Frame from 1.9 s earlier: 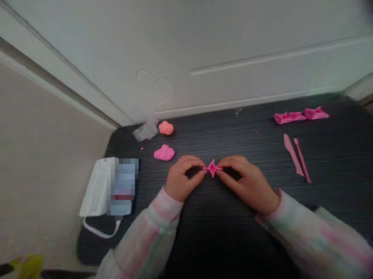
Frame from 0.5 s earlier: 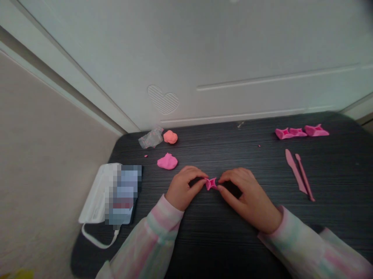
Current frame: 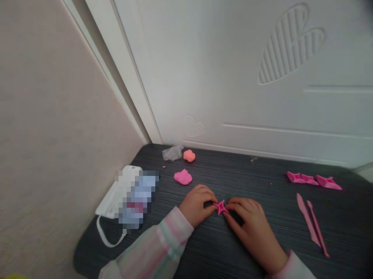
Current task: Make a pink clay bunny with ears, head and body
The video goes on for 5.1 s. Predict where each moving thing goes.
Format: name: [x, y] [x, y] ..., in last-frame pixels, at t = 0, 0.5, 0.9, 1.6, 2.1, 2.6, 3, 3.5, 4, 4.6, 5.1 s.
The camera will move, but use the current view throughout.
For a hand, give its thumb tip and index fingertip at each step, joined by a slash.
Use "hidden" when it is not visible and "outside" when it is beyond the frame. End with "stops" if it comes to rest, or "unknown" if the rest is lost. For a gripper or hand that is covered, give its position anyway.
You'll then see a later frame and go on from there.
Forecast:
star-shaped pink clay piece: [220, 208] [222, 206] [266, 201] [359, 183] [348, 183] [353, 190] stops
pink clay lump: [183, 177] [183, 177] [183, 177] [183, 177] [183, 177] [183, 177] [193, 184] [208, 194] [222, 198] [221, 202] [225, 204]
left hand: [219, 209]/[220, 208] [216, 209]/[220, 204] [216, 202]/[217, 198] [217, 201]/[217, 198] [218, 202]/[219, 201] [215, 202]/[218, 202] [197, 189]/[192, 170] [211, 199]/[213, 185] [226, 202]/[226, 197] [228, 201]/[223, 192] [232, 199]/[226, 192]
right hand: [227, 215]/[223, 212] [226, 211]/[224, 210] [272, 207]/[267, 206] [361, 189]/[354, 188] [352, 189]/[346, 188] outside [295, 203]/[289, 190] [224, 203]/[221, 185] [225, 202]/[221, 196] [220, 203]/[215, 193] [233, 200]/[230, 198]

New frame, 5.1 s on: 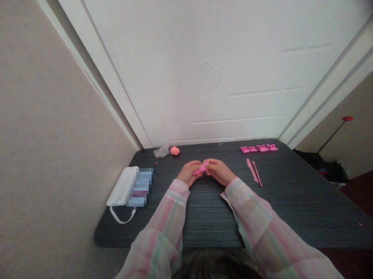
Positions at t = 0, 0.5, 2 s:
right hand: [204, 166]/[203, 166] [208, 160]/[207, 158] [208, 167]/[209, 168]

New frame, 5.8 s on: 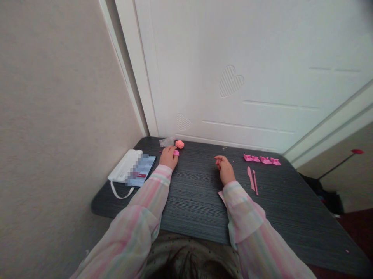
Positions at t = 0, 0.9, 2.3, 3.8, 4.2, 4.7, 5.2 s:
small pink clay piece: [217, 163] [208, 162] [207, 162] [206, 163] stops
left hand: [175, 155]/[177, 148] [206, 163]/[208, 158] [208, 164]/[207, 162] [204, 164]/[205, 166] [207, 165]/[206, 167] [206, 167]/[205, 168] [204, 167]/[205, 167]
right hand: [215, 159]/[215, 155] [206, 162]/[208, 161] [207, 162]/[206, 163] [206, 163]/[205, 166] stops

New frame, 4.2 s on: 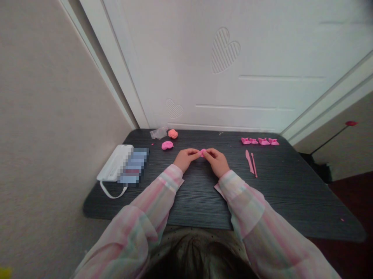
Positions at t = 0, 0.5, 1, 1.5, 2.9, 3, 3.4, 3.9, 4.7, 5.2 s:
left hand: [203, 154]/[202, 156] [202, 156]/[201, 157] [200, 156]/[200, 156] [200, 156]/[201, 158] [200, 153]/[201, 155] [199, 152]/[200, 155] [200, 154]/[200, 155] [201, 154]/[202, 157] [201, 155]/[201, 156] [150, 141]/[148, 143]

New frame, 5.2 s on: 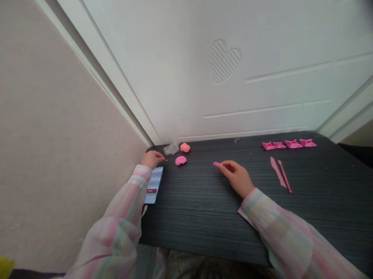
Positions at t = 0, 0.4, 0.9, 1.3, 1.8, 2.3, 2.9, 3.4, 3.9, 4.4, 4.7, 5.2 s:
left hand: [164, 159]/[162, 160] [168, 160]/[166, 158] [166, 160]/[164, 158] [167, 157]/[165, 155] [180, 153]/[179, 156] [218, 166]/[219, 168] [216, 170]/[220, 169] [219, 172]/[220, 169] [216, 170]/[217, 169] [217, 170]/[217, 168] [216, 168]/[216, 169] [217, 172]/[218, 171]
right hand: [218, 165]/[218, 167] [219, 164]/[218, 166] [220, 164]/[218, 166] [220, 164]/[219, 167] [218, 165]/[221, 166] [220, 166]/[216, 164] [216, 172]/[214, 166] [217, 173]/[218, 169] [216, 172]/[216, 173] [218, 169]/[219, 169] stops

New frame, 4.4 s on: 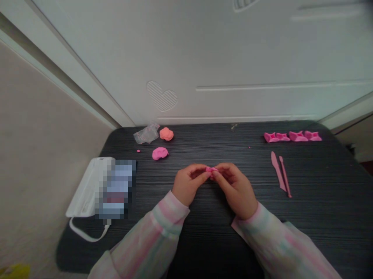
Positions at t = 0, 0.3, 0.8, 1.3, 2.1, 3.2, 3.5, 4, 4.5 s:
small pink clay piece: [211, 171] [209, 171] [211, 174] [211, 173] [210, 173] [212, 172] [213, 171] [213, 173] [194, 178]
left hand: [211, 173]/[211, 169] [209, 171]/[210, 170] [211, 175]/[211, 173] [211, 174]/[212, 173] [209, 173]/[211, 170] [211, 173]/[212, 171] [209, 172]/[208, 170] [212, 174]/[209, 168] [192, 155]/[209, 162]
right hand: [214, 173]/[214, 171] [213, 174]/[211, 173] [214, 172]/[211, 174] [216, 174]/[210, 173] [214, 175]/[212, 173] [213, 173]/[214, 175] [215, 173]/[216, 171] [212, 176]/[211, 172] [197, 182]/[191, 178]

